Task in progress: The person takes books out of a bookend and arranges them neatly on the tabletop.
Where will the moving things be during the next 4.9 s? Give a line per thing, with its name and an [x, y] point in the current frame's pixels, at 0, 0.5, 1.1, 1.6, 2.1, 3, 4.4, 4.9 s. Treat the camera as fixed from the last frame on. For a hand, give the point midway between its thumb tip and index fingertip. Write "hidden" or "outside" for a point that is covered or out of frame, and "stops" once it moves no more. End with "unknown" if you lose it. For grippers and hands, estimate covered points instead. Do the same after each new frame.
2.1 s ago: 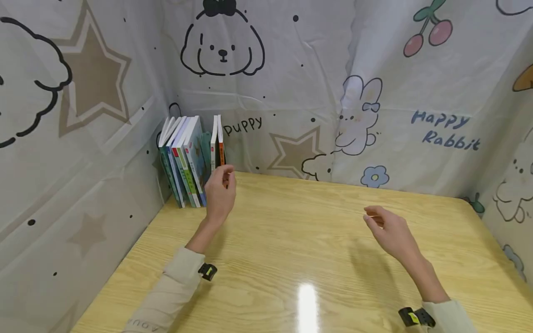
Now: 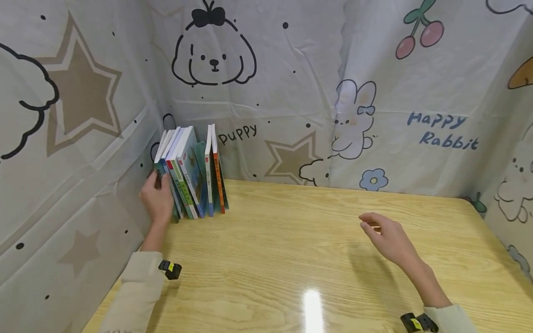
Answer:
dark green workbook with round picture: [162, 172] [159, 176] [151, 175] [144, 168] [130, 165] [126, 154] [234, 172] [277, 171]
left hand: [162, 171] [152, 174] [135, 169] [122, 164] [103, 161] [81, 159] [208, 166] [240, 170]
right hand: [350, 218] [351, 216] [355, 214] [356, 213] [355, 212] [356, 212] [334, 205] [327, 202]

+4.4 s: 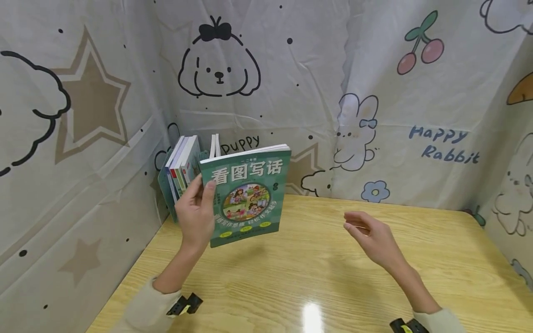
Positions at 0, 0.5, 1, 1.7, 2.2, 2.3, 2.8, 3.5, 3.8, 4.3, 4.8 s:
dark green workbook with round picture: [246, 196] [279, 203] [280, 205] [286, 210] [290, 213] [291, 215] [305, 220] [316, 224] [318, 228] [317, 229] [318, 233]
left hand: [211, 178] [244, 182] [243, 179] [250, 184] [253, 189] [255, 191] [249, 191] [210, 187] [200, 183] [173, 176] [142, 172]
right hand: [336, 218] [329, 215] [302, 203] [305, 206] [310, 208] [311, 208] [322, 207] [332, 214] [333, 217] [332, 218] [333, 221]

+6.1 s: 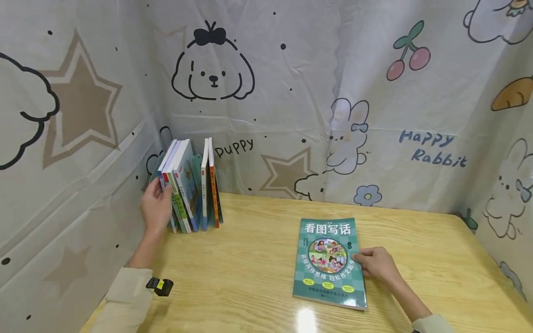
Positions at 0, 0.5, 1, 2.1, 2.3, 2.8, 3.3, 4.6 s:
light blue storybook with cartoon figures: [163, 185] [162, 187] [161, 187] [159, 190] [158, 188] [152, 186] [147, 185] [186, 194]
left hand: [163, 180] [164, 183] [164, 187] [150, 193] [146, 192] [134, 183] [121, 182] [145, 180]
right hand: [346, 251] [347, 258] [347, 259] [351, 253] [351, 245] [350, 239] [349, 237] [346, 230]

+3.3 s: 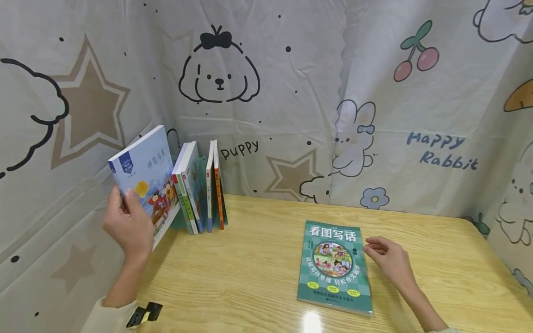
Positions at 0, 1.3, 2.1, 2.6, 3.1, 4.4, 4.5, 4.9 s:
light blue storybook with cartoon figures: [151, 188] [189, 190] [241, 207] [268, 221] [289, 231] [302, 238] [302, 239] [311, 241]
left hand: [129, 184] [151, 181] [203, 193] [230, 202] [250, 210] [262, 213] [263, 212] [254, 208]
right hand: [355, 241] [351, 234] [341, 230] [327, 229] [315, 232] [325, 244] [329, 246] [343, 248]

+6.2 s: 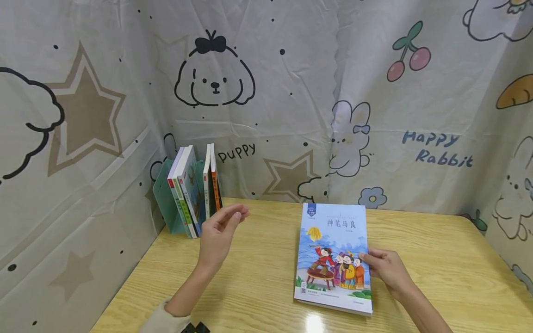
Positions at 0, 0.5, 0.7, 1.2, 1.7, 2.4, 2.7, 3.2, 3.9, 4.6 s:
left hand: [238, 208] [233, 207] [232, 207] [229, 207] [225, 206] [179, 193] [173, 191] [178, 194] [175, 198] [164, 201]
right hand: [350, 248] [352, 251] [352, 252] [350, 254] [349, 255] [351, 263] [350, 264] [353, 263] [357, 258] [350, 248]

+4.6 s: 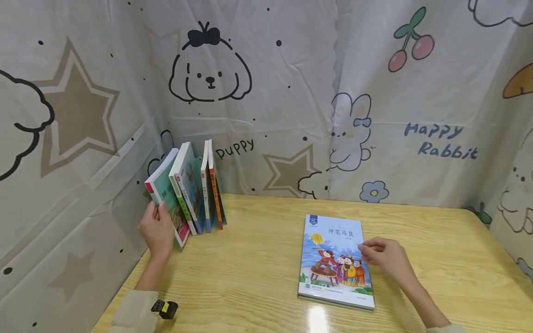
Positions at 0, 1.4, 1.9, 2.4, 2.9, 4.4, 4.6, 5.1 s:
teal and pink bedtime storybook: [167, 197] [128, 200] [113, 207] hidden hidden [291, 235] [295, 232] [299, 233]
left hand: [161, 199] [125, 199] [111, 199] [134, 197] [169, 197] [251, 212] [254, 212] [258, 208]
right hand: [351, 244] [351, 238] [352, 237] [349, 237] [345, 232] [320, 230] [317, 231] [321, 229]

